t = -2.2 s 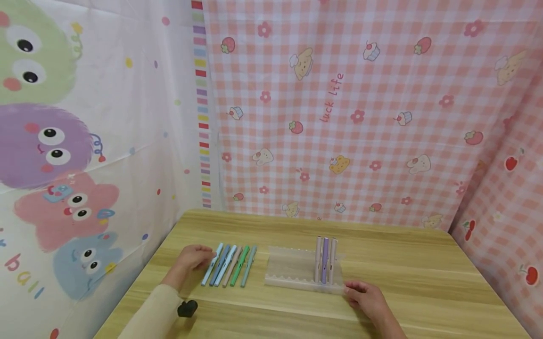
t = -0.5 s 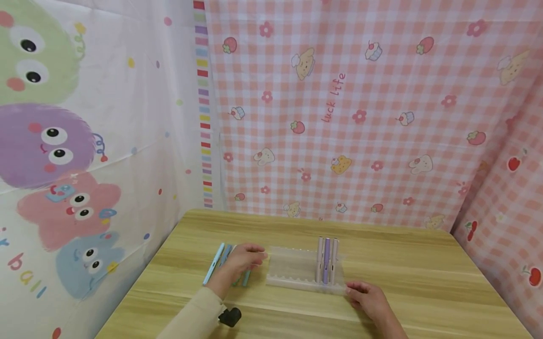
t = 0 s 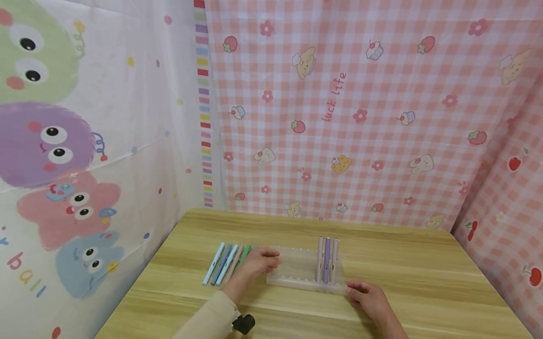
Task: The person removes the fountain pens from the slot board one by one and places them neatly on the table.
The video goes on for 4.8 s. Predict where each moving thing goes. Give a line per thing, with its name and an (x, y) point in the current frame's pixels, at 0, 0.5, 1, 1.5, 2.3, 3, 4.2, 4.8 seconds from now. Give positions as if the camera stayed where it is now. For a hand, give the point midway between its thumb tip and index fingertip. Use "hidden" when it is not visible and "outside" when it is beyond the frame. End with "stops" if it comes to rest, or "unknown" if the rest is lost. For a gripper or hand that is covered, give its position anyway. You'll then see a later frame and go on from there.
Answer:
pale pink fountain pen: (321, 259) (321, 259) (321, 259) (321, 259) (320, 259) (321, 258) (313, 248) (311, 247)
left hand: (279, 253) (292, 257) (301, 259) (311, 260) (317, 262) (317, 264) (311, 251) (309, 249)

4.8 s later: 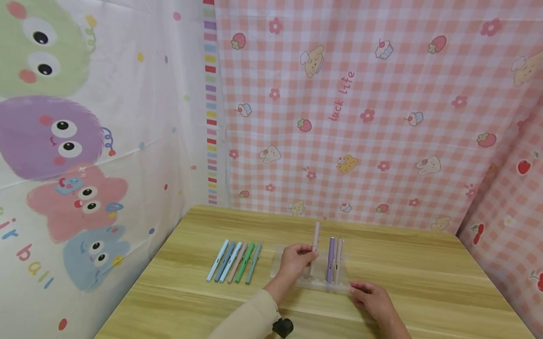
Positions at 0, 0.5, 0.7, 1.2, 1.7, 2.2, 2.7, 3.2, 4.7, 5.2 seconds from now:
pale pink fountain pen: (315, 247) (312, 245) (310, 245) (297, 242) (273, 240) (249, 241) (232, 242) (219, 245) (207, 256) (208, 256)
left hand: (313, 248) (310, 247) (308, 247) (296, 244) (273, 240) (249, 241) (233, 242) (220, 245) (209, 256) (211, 255)

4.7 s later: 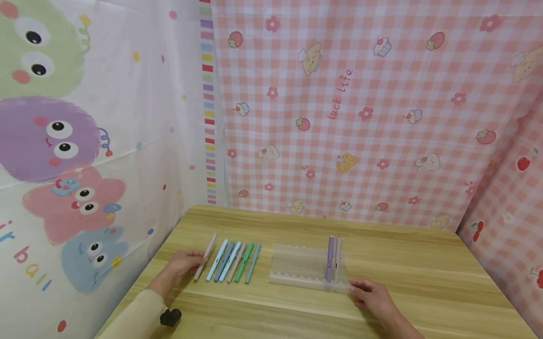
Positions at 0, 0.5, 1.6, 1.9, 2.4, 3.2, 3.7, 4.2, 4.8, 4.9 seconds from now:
left hand: (209, 255) (210, 255) (210, 256) (209, 256) (209, 250) (235, 242) (255, 245) (274, 248) (299, 255) (304, 256)

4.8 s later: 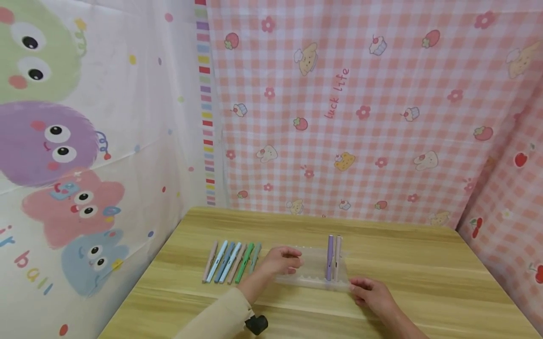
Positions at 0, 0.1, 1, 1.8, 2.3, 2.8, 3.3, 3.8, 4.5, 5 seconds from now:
purple fountain pen: (330, 258) (330, 258) (330, 258) (330, 257) (331, 258) (330, 256) (326, 250) (318, 247) (297, 240) (278, 236)
left hand: (299, 254) (303, 255) (324, 259) (326, 262) (327, 263) (327, 260) (324, 253) (315, 249) (295, 240) (277, 236)

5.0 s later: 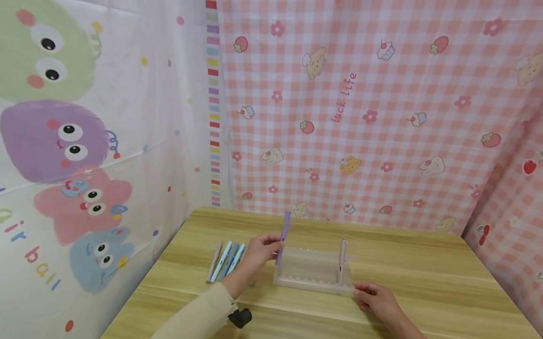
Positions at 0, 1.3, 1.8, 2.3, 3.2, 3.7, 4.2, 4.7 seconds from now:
purple fountain pen: (283, 238) (244, 235) (231, 237) (219, 240) (203, 253) (204, 256) stops
left hand: (282, 238) (245, 234) (232, 235) (221, 238) (208, 252) (208, 255) stops

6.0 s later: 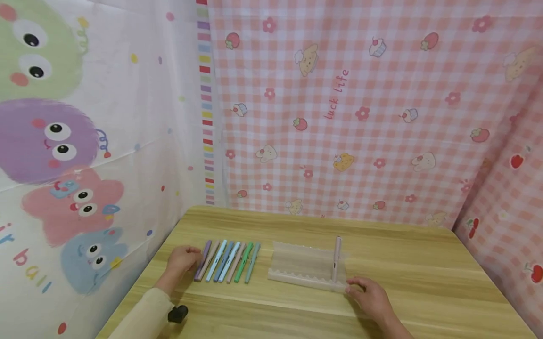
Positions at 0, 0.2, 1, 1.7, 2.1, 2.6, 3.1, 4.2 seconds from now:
left hand: (204, 251) (214, 245) (281, 252) (316, 257) (328, 261) (332, 260) stops

